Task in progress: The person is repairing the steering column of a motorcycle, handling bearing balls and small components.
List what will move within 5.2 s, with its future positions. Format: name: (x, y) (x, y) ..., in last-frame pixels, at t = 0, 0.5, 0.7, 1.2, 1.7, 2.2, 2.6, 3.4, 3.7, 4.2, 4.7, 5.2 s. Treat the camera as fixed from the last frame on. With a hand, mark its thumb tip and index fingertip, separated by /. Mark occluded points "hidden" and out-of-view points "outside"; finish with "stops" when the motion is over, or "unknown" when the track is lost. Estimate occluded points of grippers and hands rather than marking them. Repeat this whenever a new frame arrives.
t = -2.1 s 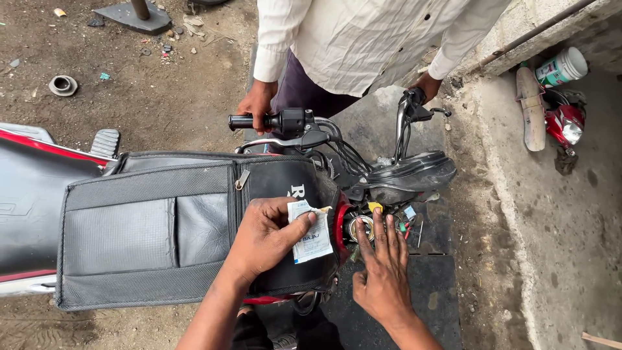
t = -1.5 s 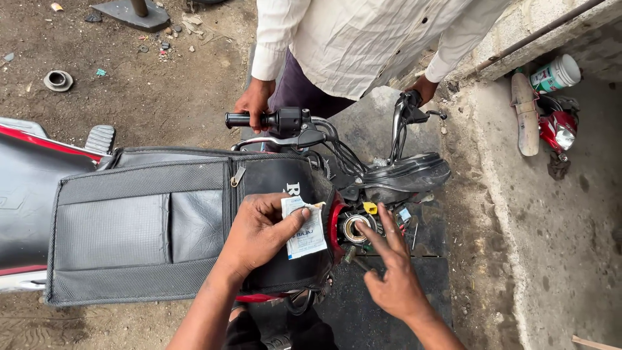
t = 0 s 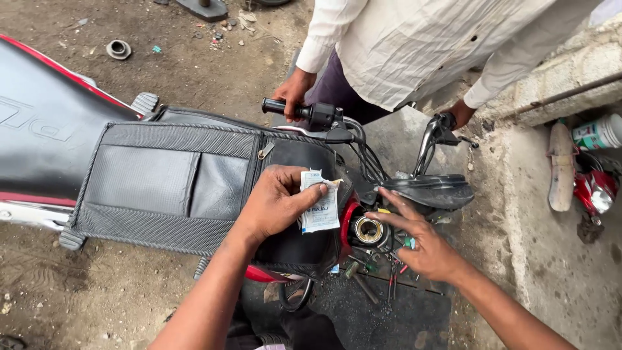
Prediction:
white grease sachet: (319, 202) (321, 198) (322, 197) (321, 195) (321, 194) (323, 194) (326, 195) stops
right hand: (408, 248)/(369, 215) (428, 222)/(368, 208) (426, 224)/(368, 222) (389, 250)/(370, 230) (414, 240)/(379, 224) (416, 239)/(370, 210) (418, 227)/(368, 197) (412, 218)/(372, 225) (419, 250)/(372, 232) (400, 265)/(365, 222) (388, 273)/(370, 216) (402, 258)/(378, 231)

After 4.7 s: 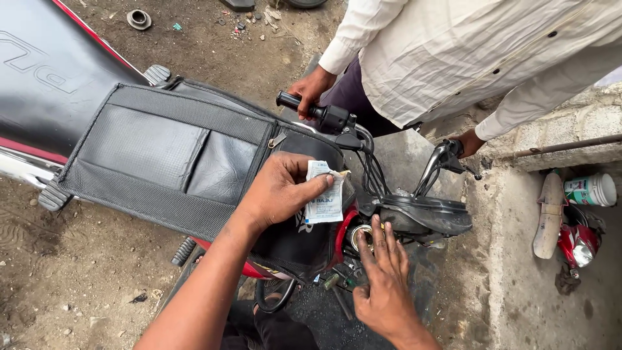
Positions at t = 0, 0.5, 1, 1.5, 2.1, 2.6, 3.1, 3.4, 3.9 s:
right hand: (365, 288)/(359, 226) (382, 275)/(364, 243) (387, 250)/(367, 211) (418, 256)/(366, 218) (406, 249)/(359, 242) (398, 260)/(362, 244) (390, 284)/(381, 238) (387, 276)/(364, 243) (368, 252)/(357, 223)

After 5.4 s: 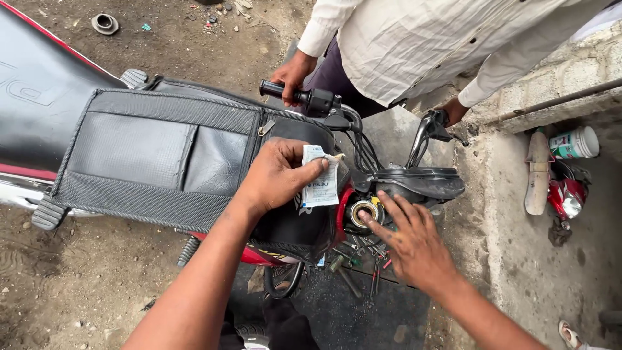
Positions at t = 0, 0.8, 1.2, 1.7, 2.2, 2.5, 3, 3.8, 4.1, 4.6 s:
right hand: (397, 242)/(362, 209) (398, 231)/(358, 206) (404, 230)/(370, 198) (398, 242)/(362, 218) (383, 243)/(367, 219) (390, 254)/(361, 225) (392, 256)/(373, 212) (391, 251)/(360, 218) (377, 251)/(367, 215) (367, 266)/(364, 219)

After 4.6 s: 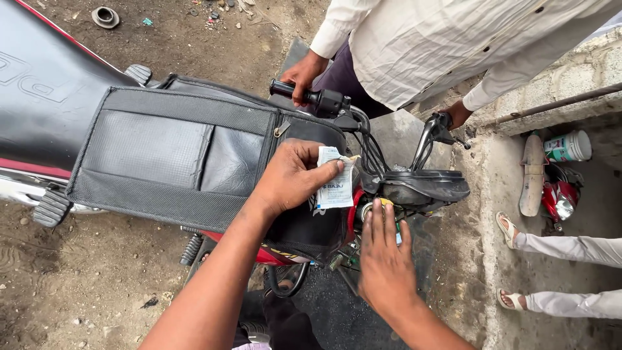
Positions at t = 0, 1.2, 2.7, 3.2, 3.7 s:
white grease sachet: (334, 179) outside (327, 250) stops
left hand: (341, 166)/(342, 172) outside (296, 251)/(286, 250) (306, 231)/(303, 223) (346, 308)/(343, 302)
right hand: (374, 264)/(371, 217) outside unknown

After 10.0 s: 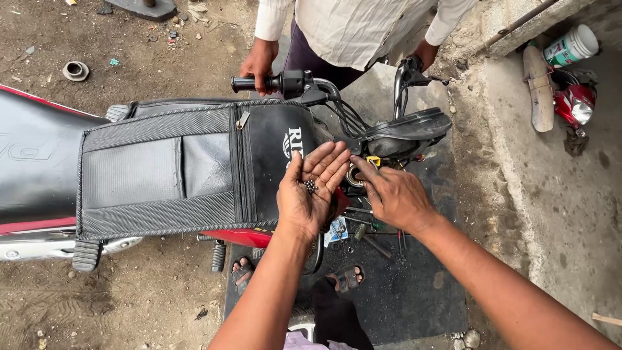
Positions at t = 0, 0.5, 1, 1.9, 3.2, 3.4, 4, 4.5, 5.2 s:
bunch of steel bearing balls: (310, 186) (312, 184) (322, 182) (308, 182) (314, 181) (315, 182) (314, 184) (287, 186) (297, 181)
left hand: (293, 151)/(331, 144) (295, 148)/(335, 142) (301, 148)/(343, 138) (288, 149)/(328, 137) (296, 150)/(336, 137) (296, 149)/(335, 135) (293, 151)/(333, 137) (263, 153)/(304, 138) (270, 147)/(313, 133)
right hand: (367, 185)/(357, 153) (389, 207)/(387, 174) (328, 190)/(328, 151) (369, 170)/(359, 137) (317, 191)/(312, 150) (319, 192)/(315, 149) (337, 180)/(335, 140) (393, 177)/(350, 155) (308, 200)/(310, 180)

